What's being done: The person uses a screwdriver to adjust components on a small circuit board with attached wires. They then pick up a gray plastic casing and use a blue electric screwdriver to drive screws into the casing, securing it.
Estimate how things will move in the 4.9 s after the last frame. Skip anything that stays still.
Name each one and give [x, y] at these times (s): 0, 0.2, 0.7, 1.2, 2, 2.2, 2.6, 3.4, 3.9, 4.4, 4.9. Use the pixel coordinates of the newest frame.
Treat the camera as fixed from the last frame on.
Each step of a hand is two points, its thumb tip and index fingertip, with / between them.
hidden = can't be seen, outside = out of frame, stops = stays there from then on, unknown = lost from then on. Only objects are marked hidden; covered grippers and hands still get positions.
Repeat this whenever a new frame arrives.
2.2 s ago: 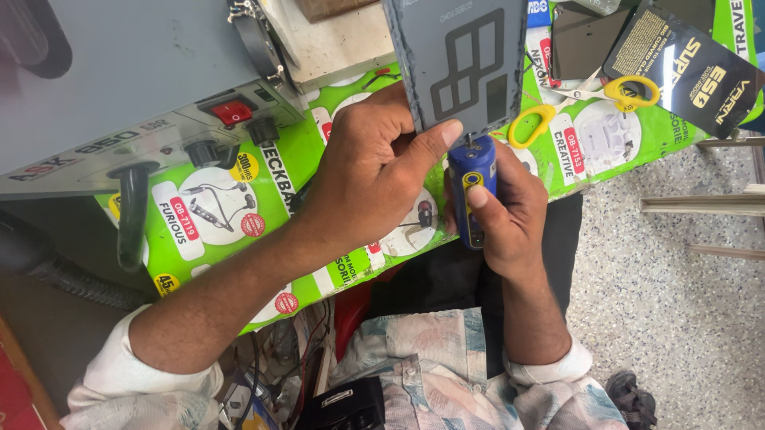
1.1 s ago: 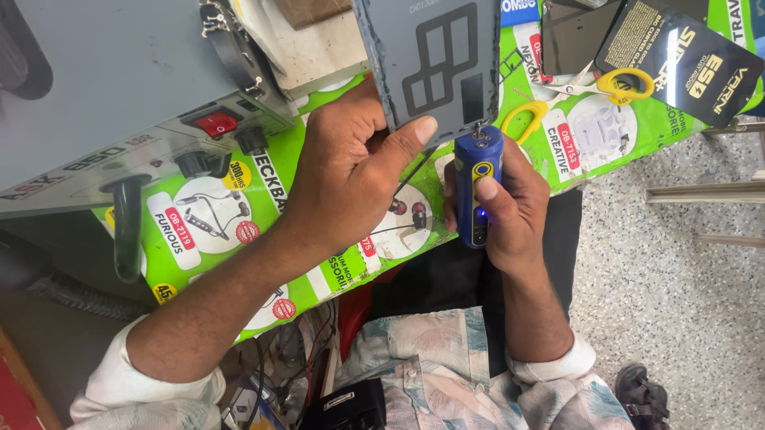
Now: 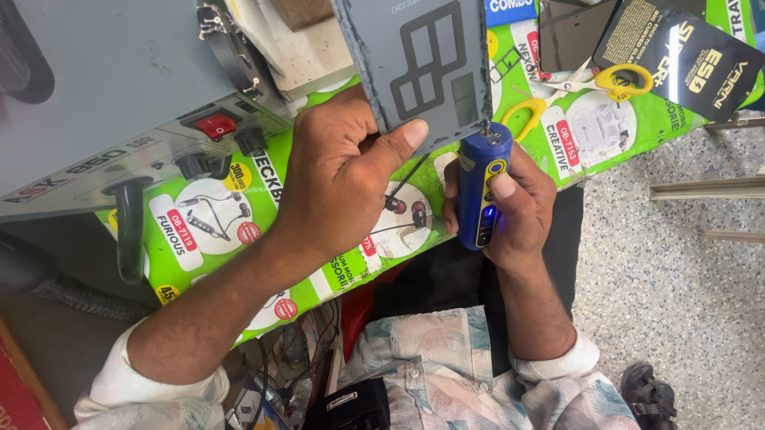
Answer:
gray phone back cover: [410, 24] [409, 25] [374, 23] [404, 23] [429, 35] [425, 36] [415, 34] [419, 32] [427, 32] [423, 28] [427, 35]
blue electric screwdriver: [483, 183] [484, 185] [545, 160] [472, 190] [461, 193] [462, 193] [464, 191] [466, 192] [516, 166] [468, 188] [472, 185]
left hand: [416, 125]/[417, 130] [417, 129]/[415, 134] [382, 119]/[393, 123] [409, 130]/[400, 145] [422, 140]/[427, 134] [422, 142]/[425, 140] [421, 139]/[420, 146] [412, 137]/[417, 131] [408, 142]/[412, 147] [407, 129]/[416, 126] [415, 138]/[424, 126]
right hand: [501, 164]/[460, 132] [500, 148]/[452, 118] [592, 133]/[524, 117] [478, 200]/[449, 150] [464, 201]/[442, 163] [464, 203]/[442, 165] [470, 196]/[451, 163] [466, 200]/[449, 163] [538, 154]/[499, 124] [466, 198]/[452, 152] [468, 192]/[453, 154]

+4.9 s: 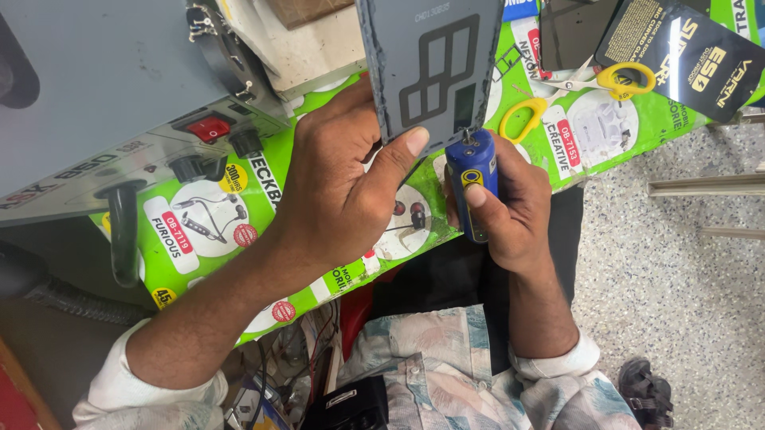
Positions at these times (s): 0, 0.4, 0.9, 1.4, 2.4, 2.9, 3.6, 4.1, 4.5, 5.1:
gray phone back cover: [432, 26] [430, 27] [422, 24] [420, 24] [493, 92] [507, 28] [545, 54] [537, 52] [541, 47] [517, 34]
blue electric screwdriver: [475, 183] [478, 182] [483, 179] [479, 182] [529, 166] [485, 184] [458, 192] [475, 182] [462, 186] [462, 183]
left hand: [417, 134]/[427, 122] [416, 135]/[422, 132] [414, 134]/[421, 127] [411, 130]/[421, 122] [444, 164]/[428, 154] [432, 104]/[422, 114] [453, 129]/[446, 114] [445, 129]/[426, 128] [448, 140]/[422, 132] [440, 128]/[421, 138]
right hand: [471, 190]/[455, 150] [476, 186]/[460, 141] [487, 184]/[466, 144] [480, 187]/[461, 149] [480, 174]/[525, 126] [490, 201]/[476, 136] [450, 209]/[447, 151] [471, 197]/[464, 152] [452, 206]/[454, 143] [453, 203]/[460, 140]

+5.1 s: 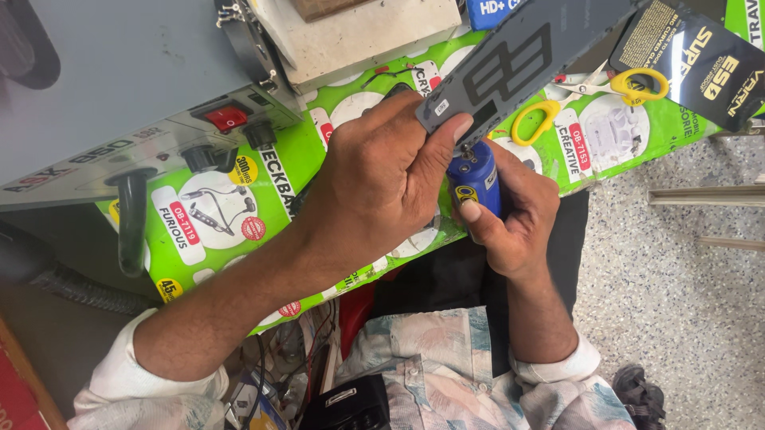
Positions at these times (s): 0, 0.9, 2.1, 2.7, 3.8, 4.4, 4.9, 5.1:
gray phone back cover: [544, 39] [541, 38] [559, 56] [548, 55] stops
blue electric screwdriver: [475, 186] [478, 183] [470, 189] [513, 176] [480, 182] [478, 189] [483, 183] [482, 183]
right hand: [465, 206]/[473, 143] [473, 200]/[476, 139] [461, 205]/[469, 149] [520, 184]/[494, 154] [474, 200]/[480, 143] [475, 208]/[477, 156] [475, 201]/[478, 143] [474, 202]/[477, 145]

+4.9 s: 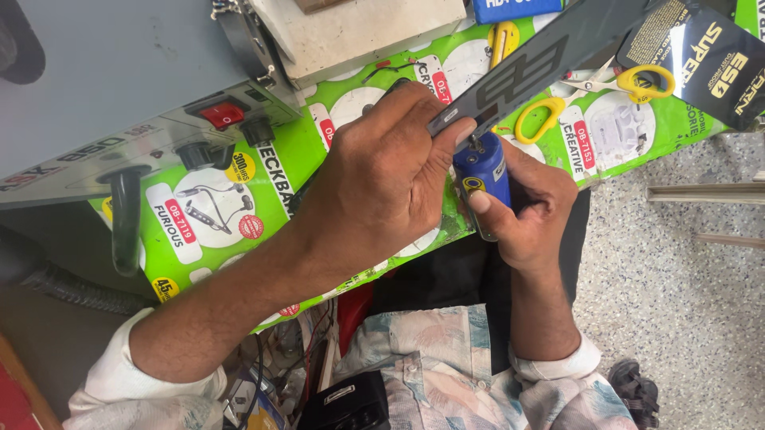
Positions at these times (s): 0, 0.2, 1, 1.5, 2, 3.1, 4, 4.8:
blue electric screwdriver: [483, 180] [482, 181] [479, 181] [477, 180] [478, 180] [512, 171] [492, 178] [494, 177]
right hand: [475, 199]/[478, 140] [474, 200]/[478, 141] [472, 199]/[473, 142] [469, 196]/[479, 138] [471, 196]/[478, 138] [519, 171]/[489, 150] [493, 186]/[483, 138] [495, 184]/[490, 134]

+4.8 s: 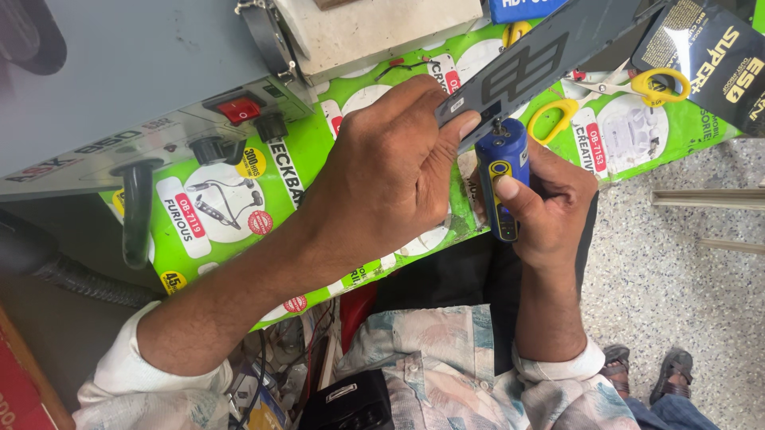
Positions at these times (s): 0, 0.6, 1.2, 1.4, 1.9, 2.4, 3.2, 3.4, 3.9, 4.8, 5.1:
gray phone back cover: [559, 41] [540, 25] [546, 27] [551, 28] [554, 49] [559, 58] [569, 60] [568, 61] [562, 59] [501, 87] [529, 131]
blue electric screwdriver: [503, 176] [548, 170] [520, 173] [515, 178] [496, 181] [492, 186] [506, 183] [506, 184] [504, 182] [522, 161] [502, 134]
left hand: [468, 124]/[450, 117] [460, 105]/[436, 120] [460, 107]/[449, 112] [461, 114]/[444, 122] [465, 125]/[448, 125] [469, 135]/[450, 126] [475, 139]/[451, 128] [474, 140]/[453, 128] [471, 136]/[452, 127] [480, 137]/[420, 140] [524, 186]/[508, 118]
right hand: [504, 182]/[499, 133] [572, 171]/[526, 137] [534, 181]/[500, 149] [527, 188]/[496, 153] [494, 192]/[490, 148] [489, 199]/[484, 149] [512, 192]/[491, 157] [513, 192]/[492, 157] [513, 184]/[490, 153] [522, 185]/[520, 134] [540, 162]/[552, 99]

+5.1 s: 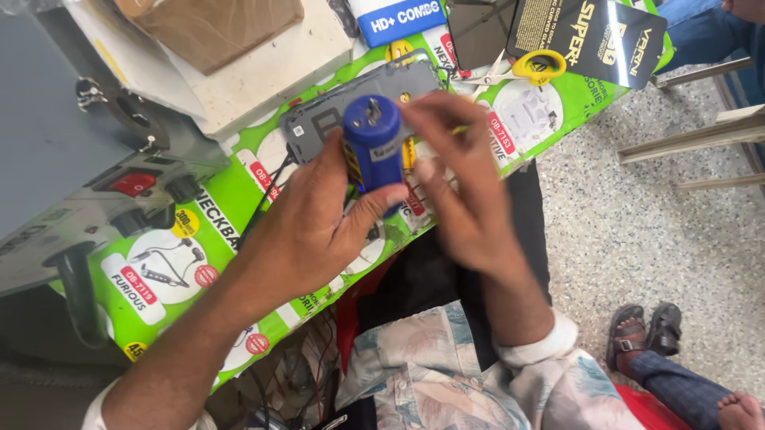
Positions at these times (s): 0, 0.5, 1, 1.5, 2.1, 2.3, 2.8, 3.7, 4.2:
blue electric screwdriver: [374, 149] [347, 127] [344, 134] [339, 131] [344, 147] [344, 149] [349, 152] [334, 226] [329, 212]
yellow-handled scissors: [493, 80] [484, 79] [450, 86] [476, 102] [520, 82] [514, 96] [481, 135] [448, 245] [450, 220]
left hand: [403, 190]/[380, 133] [372, 162]/[337, 126] [349, 167]/[326, 124] [337, 166]/[318, 111] [336, 177]/[325, 124] [334, 178]/[325, 129] [330, 181]/[330, 137] [380, 226]/[368, 200] [390, 220]/[363, 153]
right hand: [421, 164]/[418, 106] [466, 123]/[505, 66] [453, 128]/[460, 75] [474, 135]/[497, 103] [536, 96]/[523, 53] [500, 132]/[509, 63] [419, 179]/[507, 85] [481, 305]/[400, 195] [478, 265]/[397, 179]

